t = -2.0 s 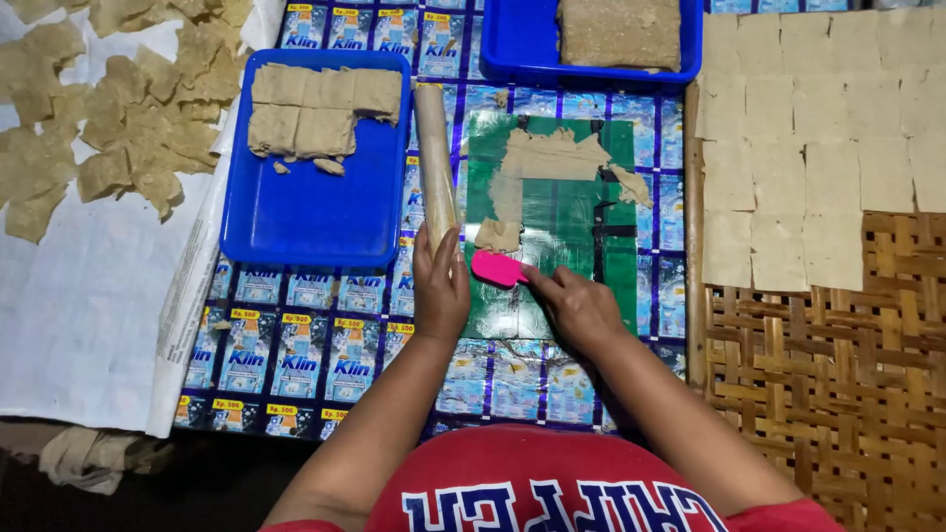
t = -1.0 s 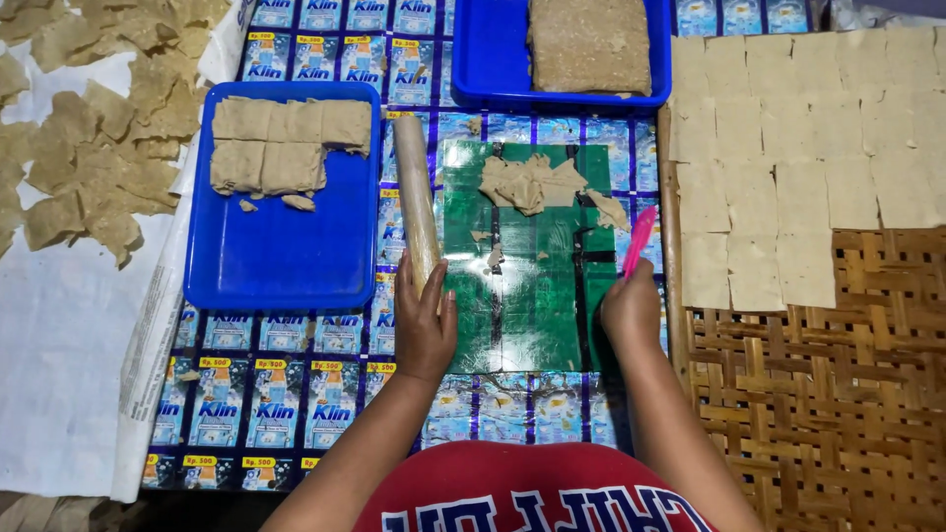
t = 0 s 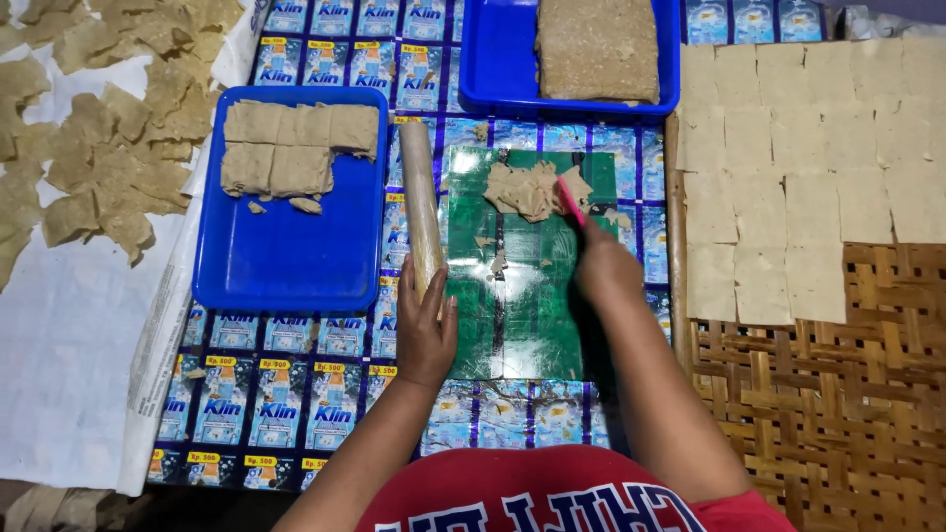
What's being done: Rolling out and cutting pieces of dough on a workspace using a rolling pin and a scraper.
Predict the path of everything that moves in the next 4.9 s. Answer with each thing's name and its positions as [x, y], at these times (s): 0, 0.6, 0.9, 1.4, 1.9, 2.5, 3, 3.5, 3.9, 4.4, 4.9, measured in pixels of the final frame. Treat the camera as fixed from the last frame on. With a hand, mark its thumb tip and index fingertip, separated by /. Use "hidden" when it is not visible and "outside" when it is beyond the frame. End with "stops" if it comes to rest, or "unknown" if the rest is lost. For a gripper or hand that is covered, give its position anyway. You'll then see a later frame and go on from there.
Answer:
wooden rolling pin: [423, 219] [439, 196] [439, 196] [439, 196] [439, 196] [439, 230] [433, 225] [433, 225] [433, 225] [450, 214] [531, 189]
pink plastic scraper: [576, 211] [572, 178] [565, 197] [571, 217] [593, 221] [554, 298] stops
thin ragged sheet of dough: [532, 189] [537, 202] [535, 205] [535, 207] [533, 207] [528, 207] [533, 222] [555, 174] [531, 188] [529, 189] hidden
left hand: [450, 297]/[445, 266] [494, 264]/[493, 222] [486, 224]/[491, 174] [519, 241]/[521, 194] [470, 233]/[502, 188] [469, 227]/[451, 181] [515, 226]/[530, 208] [526, 194]/[548, 170] [481, 218]/[519, 175] [462, 224]/[438, 173] [518, 187]/[487, 163]
right hand: [593, 250]/[586, 216] [585, 189]/[585, 185] [591, 210]/[564, 194] [595, 261]/[568, 222] [617, 261]/[596, 225] [566, 212]/[565, 202] [547, 231]/[537, 203] [574, 189]/[561, 168] [575, 215]/[556, 185] [574, 166]/[561, 141] [568, 161]/[582, 181]

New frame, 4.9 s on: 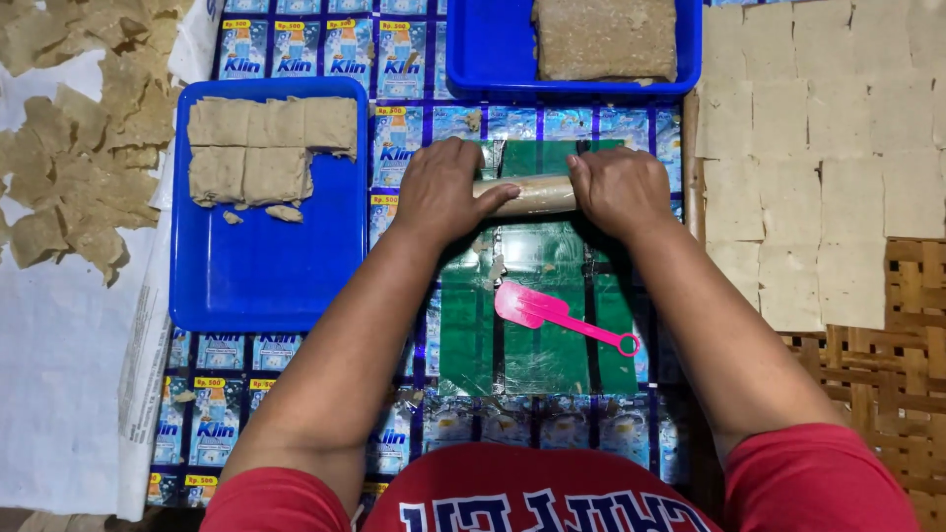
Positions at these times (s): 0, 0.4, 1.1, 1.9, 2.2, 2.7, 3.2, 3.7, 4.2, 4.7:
wooden rolling pin: [529, 195] [534, 191] [532, 202] [540, 208] [539, 205] [537, 231] [535, 214] [533, 225] [530, 273] [529, 230]
thin ragged sheet of dough: hidden hidden hidden [540, 189] [541, 229] [536, 200] [535, 236] [535, 243] [530, 228] [530, 207]
left hand: [515, 193]/[480, 166] [492, 159]/[475, 174] [475, 169]/[472, 166] [480, 174]/[465, 113] [486, 156]/[461, 86] [478, 196]/[469, 137] [475, 166]/[467, 112] [472, 185]/[464, 127] [487, 266]/[468, 221] [483, 196]/[474, 157]
right hand: [571, 159]/[587, 179] [586, 157]/[599, 182] [589, 175]/[589, 134] [601, 179]/[602, 132] [589, 133]/[615, 74] [589, 188]/[597, 139] [584, 162]/[593, 107] [578, 177]/[585, 122] [574, 260]/[613, 210] [574, 195]/[589, 146]

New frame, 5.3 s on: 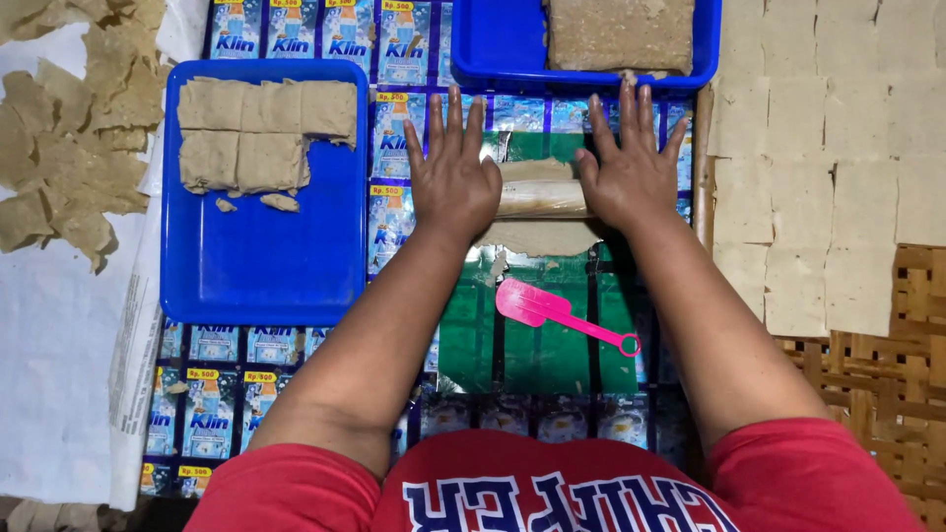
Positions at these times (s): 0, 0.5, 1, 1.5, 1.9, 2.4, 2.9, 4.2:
wooden rolling pin: [541, 199] [534, 252] [542, 236] [538, 194] [544, 182] [541, 205] [543, 227] [550, 295]
thin ragged sheet of dough: [541, 226] [537, 211] [539, 264] [538, 250] [542, 240] [540, 240] [542, 255] [551, 269]
left hand: [486, 162]/[472, 98] [487, 246]/[480, 203] [487, 253]/[489, 207] [484, 213]/[489, 167] [499, 139]/[483, 127] [493, 184]/[488, 136] [487, 187]/[486, 129] [509, 279]/[496, 234]
right hand: [579, 152]/[597, 95] [582, 245]/[611, 194] [604, 262]/[598, 206] [592, 220]/[585, 169] [589, 140]/[592, 105] [581, 208]/[602, 155] [588, 185]/[589, 138] [581, 304]/[619, 246]

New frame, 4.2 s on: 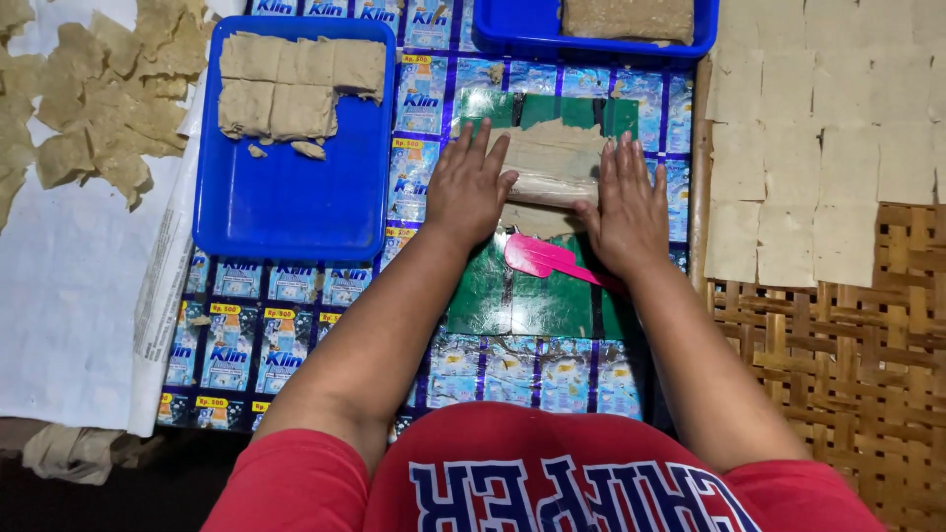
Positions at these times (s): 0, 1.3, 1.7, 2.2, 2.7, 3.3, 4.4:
wooden rolling pin: [551, 191] [579, 215] [594, 193] [555, 190] [550, 194] [555, 136] [470, 195]
pink plastic scraper: [566, 265] [566, 265] [566, 265] [566, 265] [566, 265] [566, 265] [577, 310]
thin ragged sheet of dough: [553, 166] [580, 168] [582, 164] [561, 156] [553, 157] [550, 178] [568, 172]
left hand: [515, 173]/[505, 134] [598, 194]/[613, 151] [583, 147]/[579, 109] [518, 169]/[515, 133] [515, 183]/[504, 136] [521, 55]/[493, 6] [474, 258]/[432, 221]
right hand: [579, 200]/[613, 143] [620, 249]/[640, 204] [631, 238]/[640, 188] [585, 204]/[602, 156] [578, 204]/[597, 150] [590, 63]/[604, 18] [583, 342]/[589, 314]

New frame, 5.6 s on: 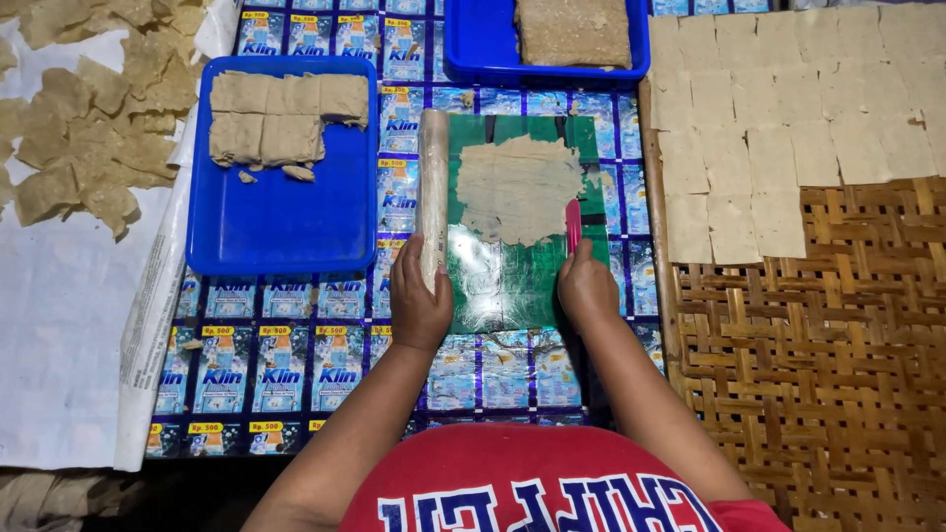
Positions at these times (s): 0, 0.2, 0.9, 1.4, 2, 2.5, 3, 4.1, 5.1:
pink plastic scraper: [573, 242] [573, 229] [569, 189] [513, 251] [509, 245] [504, 196] [506, 251] [591, 220] [635, 177]
right hand: [570, 255]/[581, 254] [570, 243]/[580, 241] [565, 201]/[576, 198] [508, 264]/[521, 263] [504, 258]/[516, 257] [499, 207]/[512, 206] [502, 269]/[515, 268] [596, 221]/[590, 218] [638, 181]/[637, 175]

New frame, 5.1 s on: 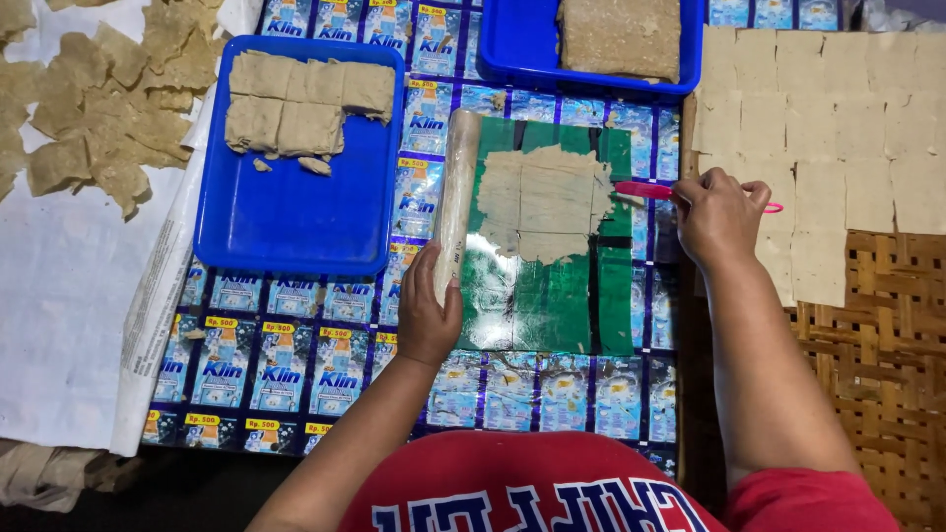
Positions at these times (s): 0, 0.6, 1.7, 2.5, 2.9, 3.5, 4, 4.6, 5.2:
pink plastic scraper: [674, 194] [640, 187] [607, 231] [604, 283] [531, 292] [638, 280] [638, 224] [651, 251] [680, 267]
rectangular dough piece: hidden hidden [557, 203] [557, 203] [557, 203] [557, 203] [562, 184] [510, 184] [623, 272]
left hand: [452, 282]/[433, 245] [452, 281]/[433, 246] [452, 282]/[433, 246] [452, 284]/[435, 246] [453, 283]/[451, 250] [553, 267]/[569, 234] [604, 237]/[599, 185] [508, 165]/[516, 155] [609, 243]/[626, 241]
right hand: [677, 200]/[676, 193] [639, 197]/[639, 194] [607, 236]/[616, 247] [605, 280]/[602, 297] [561, 323]/[542, 276] [646, 296]/[626, 273] [633, 224]/[636, 234] [628, 266]/[636, 235] [688, 283]/[661, 270]

